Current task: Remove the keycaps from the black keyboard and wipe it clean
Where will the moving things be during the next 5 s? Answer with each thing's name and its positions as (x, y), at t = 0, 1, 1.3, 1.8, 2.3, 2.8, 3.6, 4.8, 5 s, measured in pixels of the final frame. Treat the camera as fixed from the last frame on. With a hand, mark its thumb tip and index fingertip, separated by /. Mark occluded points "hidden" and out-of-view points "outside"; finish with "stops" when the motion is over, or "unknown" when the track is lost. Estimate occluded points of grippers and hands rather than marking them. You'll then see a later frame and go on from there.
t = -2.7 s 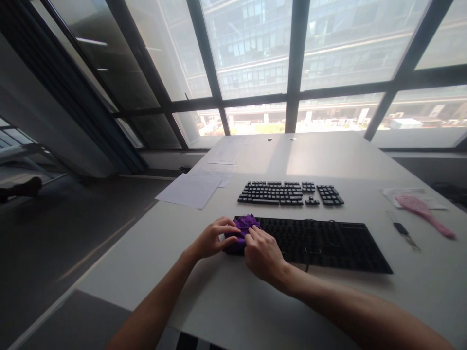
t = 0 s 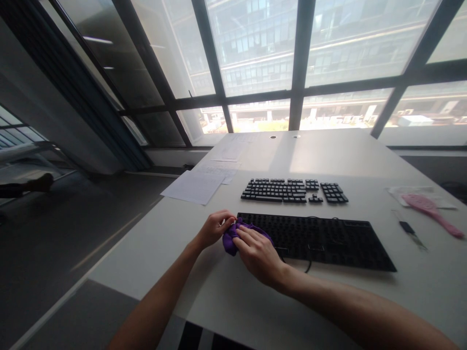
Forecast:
purple cleaning cloth: (242, 236) (244, 240) (243, 239) (243, 239) (245, 237) (246, 235) (245, 235) (249, 218) (247, 222)
left hand: (235, 219)/(236, 223) (236, 222)/(238, 224) (237, 225)/(230, 231) (237, 228)/(233, 232) (233, 222)/(237, 222) (234, 223)/(236, 224) (234, 222)/(238, 221) (237, 261)/(242, 211) (238, 258)/(240, 209)
right hand: (241, 247)/(234, 244) (239, 253)/(238, 252) (237, 250)/(236, 249) (238, 255)/(236, 242) (240, 247)/(237, 239) (241, 244)/(240, 236) (240, 246)/(236, 237) (260, 225)/(245, 218) (251, 230)/(241, 220)

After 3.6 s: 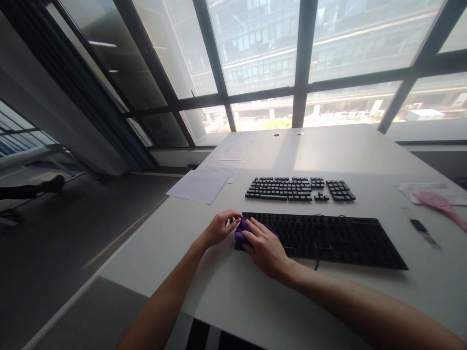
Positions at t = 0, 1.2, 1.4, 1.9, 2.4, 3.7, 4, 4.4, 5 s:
purple cleaning cloth: (250, 233) (254, 216) (252, 220) (258, 223) (265, 225) (276, 223) (258, 225) (272, 227) (261, 230)
left hand: (239, 220)/(243, 219) (243, 259)/(247, 209) (244, 256)/(244, 207) (244, 255)/(245, 207) (243, 255)/(244, 206) (245, 248)/(248, 207) (244, 244)/(243, 205) stops
right hand: (245, 245)/(241, 235) (265, 223)/(250, 216) (256, 228)/(245, 219) (261, 228)/(255, 227) (249, 231)/(245, 224) (267, 227)/(262, 222) (238, 234)/(239, 223) (272, 235)/(265, 228) (247, 245)/(245, 230)

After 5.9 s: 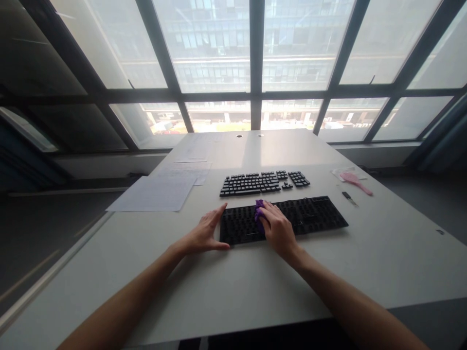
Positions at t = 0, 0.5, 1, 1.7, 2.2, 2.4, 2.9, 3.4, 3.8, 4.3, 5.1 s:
purple cleaning cloth: (261, 215) (262, 218) (260, 219) (268, 219) (264, 218) (267, 215) (274, 208) (259, 218) (264, 215) (269, 212) (270, 214)
right hand: (261, 216)/(255, 209) (257, 222)/(250, 219) (246, 233)/(240, 228) (271, 219)/(261, 215) (251, 229)/(243, 219) (263, 223)/(253, 215) (270, 212)/(267, 205) (247, 232)/(239, 223) (258, 221)/(252, 212) (264, 215)/(260, 209) (261, 216)/(255, 206)

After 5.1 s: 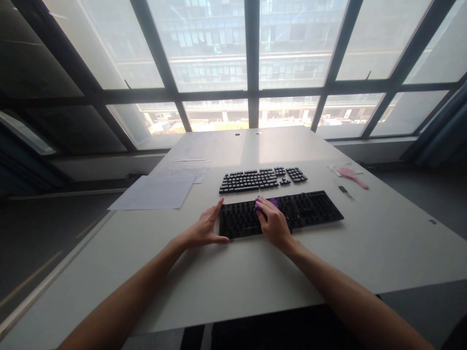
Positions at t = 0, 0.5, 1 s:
right hand: (258, 210)/(253, 201) (250, 223)/(245, 223) (262, 207)/(256, 208)

